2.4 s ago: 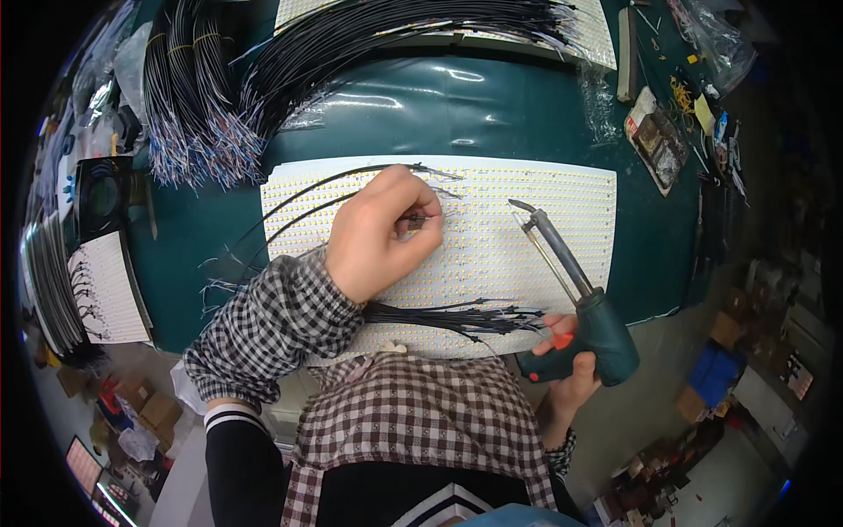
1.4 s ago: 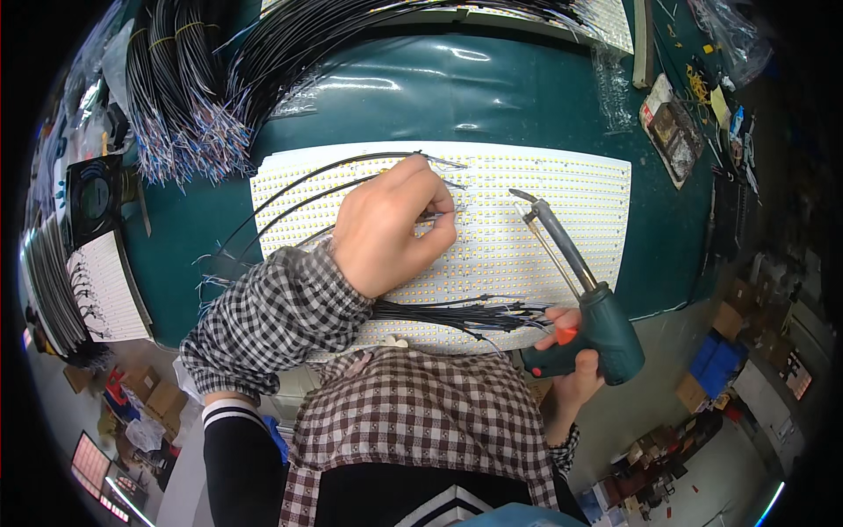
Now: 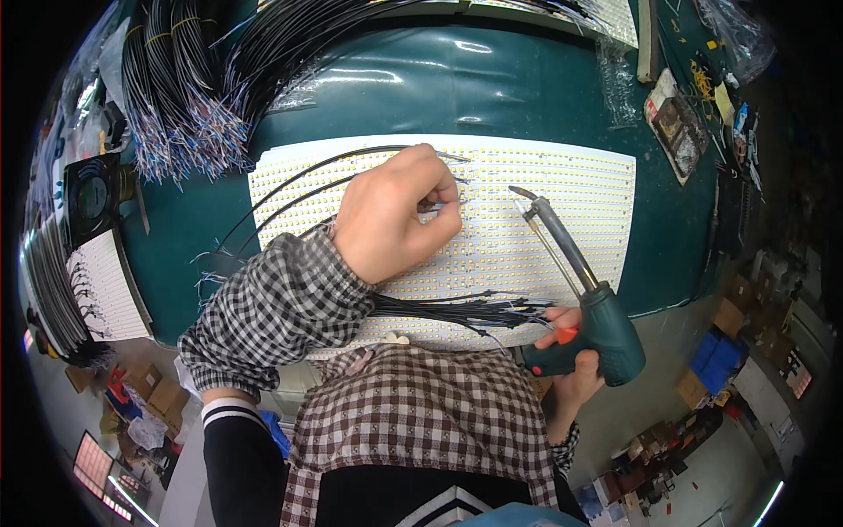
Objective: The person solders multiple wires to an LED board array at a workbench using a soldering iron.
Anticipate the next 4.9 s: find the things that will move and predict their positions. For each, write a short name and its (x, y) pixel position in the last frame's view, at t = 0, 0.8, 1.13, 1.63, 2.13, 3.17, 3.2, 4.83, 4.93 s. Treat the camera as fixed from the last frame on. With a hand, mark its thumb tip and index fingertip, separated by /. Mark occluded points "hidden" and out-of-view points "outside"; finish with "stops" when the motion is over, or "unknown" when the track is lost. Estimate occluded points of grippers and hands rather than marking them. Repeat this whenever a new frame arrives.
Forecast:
green soldering gun: (601, 312) (610, 271) (605, 265) (608, 271) (599, 271) (590, 324) (589, 324) (561, 315) (567, 316)
black wire lead: (327, 221) (362, 296) (358, 301) (357, 303) (354, 302) (330, 234) stops
left hand: (447, 208)/(442, 200) (490, 314)/(496, 308) (494, 313)/(494, 308) (497, 301)/(485, 294) (492, 292)/(484, 287) (448, 209)/(440, 203) stops
right hand: (587, 362)/(569, 306) (526, 301)/(554, 273) (526, 302)/(548, 272) (513, 296)/(542, 276) (509, 296)/(532, 287) (571, 367)/(564, 308) (566, 366)/(562, 306) (535, 350)/(530, 327) (538, 353)/(532, 329)

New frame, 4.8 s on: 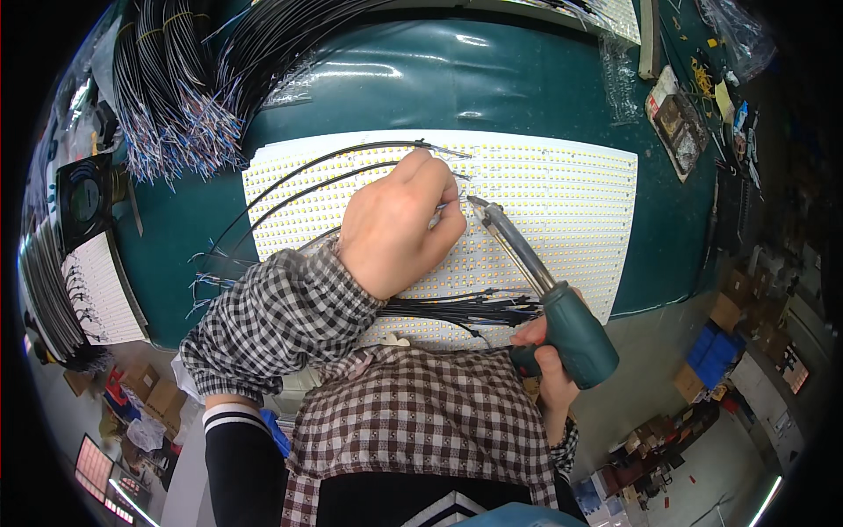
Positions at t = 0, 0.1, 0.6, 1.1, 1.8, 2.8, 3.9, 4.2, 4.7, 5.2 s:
green soldering gun: (564, 312) (570, 314) (579, 314) (583, 312) (575, 314) (567, 312) (619, 326) (621, 324) (626, 323) (619, 318)
black wire lead: (331, 231) (331, 231) (328, 234) (325, 216) (329, 223) (327, 221) (326, 208) stops
black wire lead: hidden hidden hidden hidden hidden hidden hidden (320, 267) (296, 262) (308, 265)
left hand: (452, 208)/(443, 199) (452, 208)/(443, 199) (448, 207)/(441, 197) (451, 199)/(447, 190) (454, 202)/(449, 194) (455, 203)/(448, 194) (449, 303)/(447, 294) (439, 285)/(435, 276) (397, 251)/(397, 238) (441, 236)/(436, 224)
right hand: (539, 348)/(533, 324) (542, 351)/(535, 327) (549, 353)/(553, 294) (558, 351)/(551, 303) (548, 353)/(538, 324) (544, 347)/(535, 324) (602, 369)/(586, 329) (605, 367)/(587, 327) (610, 364)/(594, 322) (604, 361)/(585, 323)

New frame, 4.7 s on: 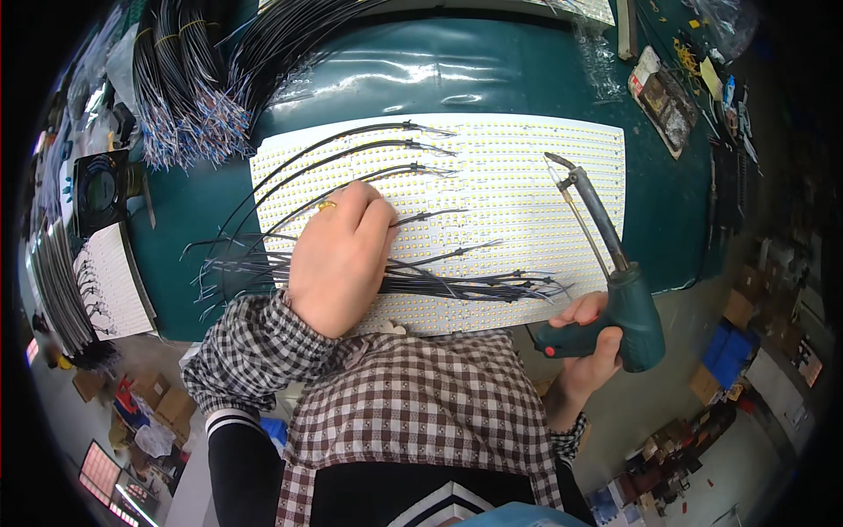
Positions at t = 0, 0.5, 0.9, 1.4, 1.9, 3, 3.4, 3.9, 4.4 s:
green soldering gun: (627, 294) (619, 289) (604, 296) (590, 297) (576, 301) (562, 302) (559, 301) (567, 297) (581, 293)
black wire lead: (295, 238) (306, 241) (314, 232) hidden hidden hidden hidden hidden (456, 194)
left hand: (392, 229)/(390, 215) (433, 213)/(427, 200) (437, 205)/(433, 196) (437, 193)/(434, 182) (438, 189)/(432, 181) unknown
right hand: (613, 337)/(594, 298) (606, 333)/(585, 299) (587, 339)/(569, 294) (573, 339)/(557, 295) (553, 344)/(541, 305) (523, 345)/(554, 277) (524, 342)/(551, 278) (547, 333)/(540, 302) (555, 332)/(557, 279)

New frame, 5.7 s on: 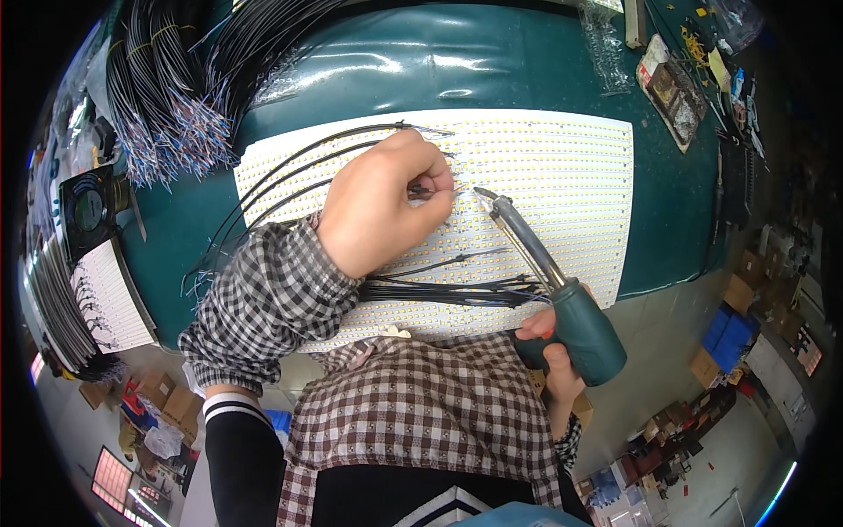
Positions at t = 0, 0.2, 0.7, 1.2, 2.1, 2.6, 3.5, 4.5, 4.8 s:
green soldering gun: (573, 308) (573, 308) (568, 305) (565, 301) (648, 285) (711, 250) (709, 332) (688, 239) (693, 238)
right hand: (545, 352)/(566, 279) (545, 349)/(555, 285) (533, 347)/(559, 277) (524, 345)/(540, 290) (655, 321)/(621, 268) (740, 274)/(714, 211) (729, 337)/(712, 265) (707, 260)/(676, 202) (710, 261)/(671, 200)

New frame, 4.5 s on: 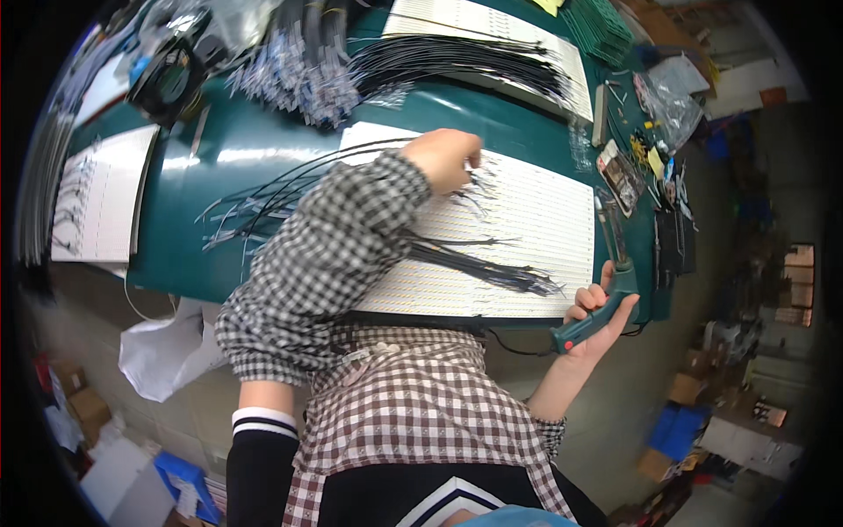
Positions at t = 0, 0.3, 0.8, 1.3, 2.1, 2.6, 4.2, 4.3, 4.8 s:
green soldering gun: (619, 287) (623, 285) (625, 287) (616, 290) (610, 286) (594, 299) (575, 304) (576, 303) (584, 298)
black wire lead: hidden (450, 200) (386, 182) (397, 195) (385, 198) stops
left hand: (465, 175)/(469, 164) (448, 187)/(452, 178) (480, 217)/(482, 206) (483, 208)/(486, 199) (482, 214)/(482, 205) (483, 217)/(485, 208) (482, 217)/(484, 207) (482, 217)/(484, 207) (488, 213)/(488, 205)
right hand: (636, 299)/(607, 262) (639, 298)/(604, 262) (644, 304)/(607, 270) (634, 308)/(597, 275) (629, 306)/(592, 274) (599, 321)/(569, 302) (563, 324)/(550, 317) (566, 322)/(548, 320) (578, 312)/(555, 302)

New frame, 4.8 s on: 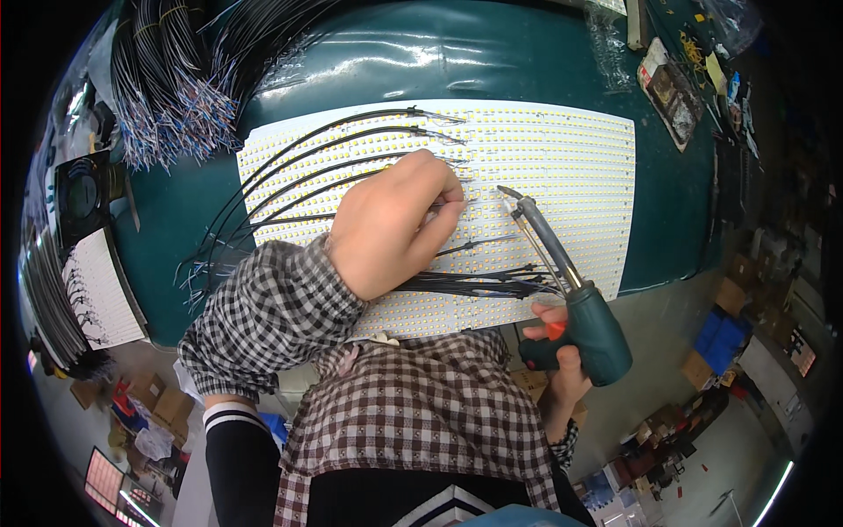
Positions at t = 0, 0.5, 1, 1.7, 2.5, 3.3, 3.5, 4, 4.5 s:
green soldering gun: (589, 312) (580, 316) (578, 318) (569, 318) (604, 316) (660, 305) (660, 314) (655, 321) (654, 315)
black wire lead: (324, 216) (324, 215) (324, 216) (323, 216) (324, 213) (315, 181) stops
black wire lead: (448, 250) (448, 250) (448, 250) (448, 250) (448, 250) (448, 250) (448, 250) (448, 250) (308, 260)
left hand: (448, 209)/(446, 199) (447, 208)/(443, 200) (447, 208)/(443, 200) (448, 210)/(445, 202) (450, 210)/(444, 201) (465, 184)/(459, 163) (459, 177)/(457, 154) (445, 212)/(444, 195) (420, 244)/(422, 231)
right hand: (568, 350)/(557, 299) (554, 359)/(555, 295) (552, 360)/(554, 298) (536, 356)/(561, 287) (594, 359)/(566, 313) (670, 332)/(651, 265) (670, 337)/(653, 273) (666, 346)/(645, 282) (666, 353)/(638, 280)

